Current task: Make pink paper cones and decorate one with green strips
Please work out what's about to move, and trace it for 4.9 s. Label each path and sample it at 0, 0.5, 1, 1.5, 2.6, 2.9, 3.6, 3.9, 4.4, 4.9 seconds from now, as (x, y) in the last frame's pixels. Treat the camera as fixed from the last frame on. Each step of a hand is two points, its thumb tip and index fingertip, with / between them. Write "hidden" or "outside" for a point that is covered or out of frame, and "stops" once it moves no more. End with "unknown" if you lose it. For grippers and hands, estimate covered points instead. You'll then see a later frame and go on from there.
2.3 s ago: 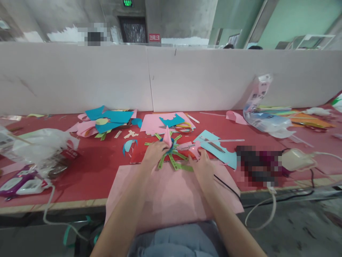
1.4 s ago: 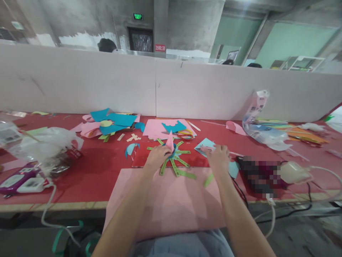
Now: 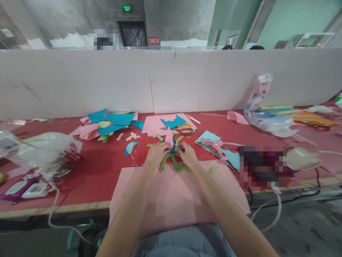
left hand: (170, 151)/(170, 151) (170, 150)/(170, 150) (170, 150)/(170, 150) (170, 151)/(170, 151) (170, 151)/(171, 151) (171, 151)/(171, 151) (170, 151)/(171, 151) (170, 151)/(171, 151) (165, 141)/(164, 138) (171, 143)/(167, 135)
right hand: (178, 148)/(178, 149) (174, 156)/(177, 156) (175, 156)/(176, 157) (175, 156)/(177, 156) (175, 149)/(173, 148) (176, 149)/(173, 149) (176, 149)/(172, 149) (176, 149)/(172, 149) (183, 144)/(180, 142) (181, 146)/(178, 144)

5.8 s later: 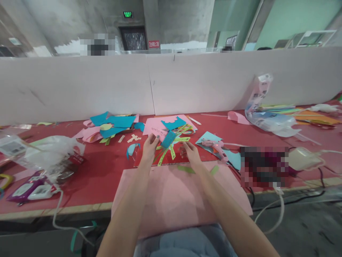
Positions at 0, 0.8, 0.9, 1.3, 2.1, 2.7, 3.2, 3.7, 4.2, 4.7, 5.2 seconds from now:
pink paper cone with blue collar and green strips: (168, 139) (172, 143) (171, 143) (167, 141) (170, 147) (170, 147) (170, 147) (169, 146) stops
pink hot glue gun: (216, 147) (216, 147) (216, 147) (216, 147) (216, 147) (216, 147) (216, 147) (216, 145) (217, 144) (192, 145) (189, 146)
left hand: (159, 137)/(159, 132) (163, 138)/(162, 132) (165, 139)/(163, 133) (161, 137)/(158, 130) (169, 145)/(168, 145) (170, 150)/(171, 151) (170, 150)/(170, 150) (170, 151)/(170, 149) (168, 151)/(170, 150) stops
right hand: (183, 143)/(181, 144) (179, 148)/(177, 147) (177, 149)/(176, 149) (180, 147)/(179, 145) (183, 146)/(181, 146) (181, 152)/(178, 150) (181, 151)/(179, 149) (221, 147)/(221, 146) (214, 148)/(224, 147) (192, 151)/(198, 146) (189, 153)/(194, 148)

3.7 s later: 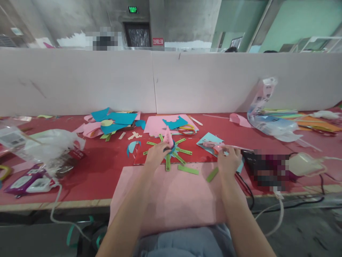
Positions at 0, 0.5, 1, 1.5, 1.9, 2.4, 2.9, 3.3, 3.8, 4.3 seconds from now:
pink hot glue gun: (217, 147) (219, 145) (194, 146) (191, 147) stops
right hand: (222, 149)/(222, 148) (215, 149)/(225, 149) (193, 151)/(200, 147) (190, 154)/(195, 148) stops

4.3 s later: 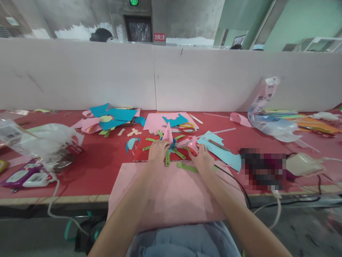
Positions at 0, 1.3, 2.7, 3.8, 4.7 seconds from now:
pink hot glue gun: (191, 144) (191, 144) (222, 142) stops
left hand: (169, 146)/(170, 146) (169, 146)/(171, 146) (169, 146)/(171, 146) (169, 146)/(170, 146) (166, 136)/(164, 130)
right hand: (191, 151)/(197, 147) (191, 151)/(197, 147) (222, 144)/(227, 144) (179, 150)/(180, 151) (181, 149)/(180, 151)

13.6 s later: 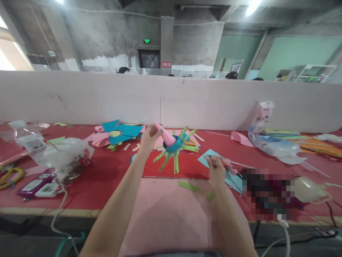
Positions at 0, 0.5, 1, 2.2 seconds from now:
pink paper cone with blue collar and green strips: (172, 143) (170, 160) (177, 137) (208, 126)
left hand: (162, 131)/(160, 128) (171, 146)/(172, 146) (178, 122)/(176, 123) (203, 126)/(205, 126)
right hand: (208, 159)/(209, 160) (208, 158)/(208, 161) (201, 161)/(201, 165) (193, 162)/(194, 170)

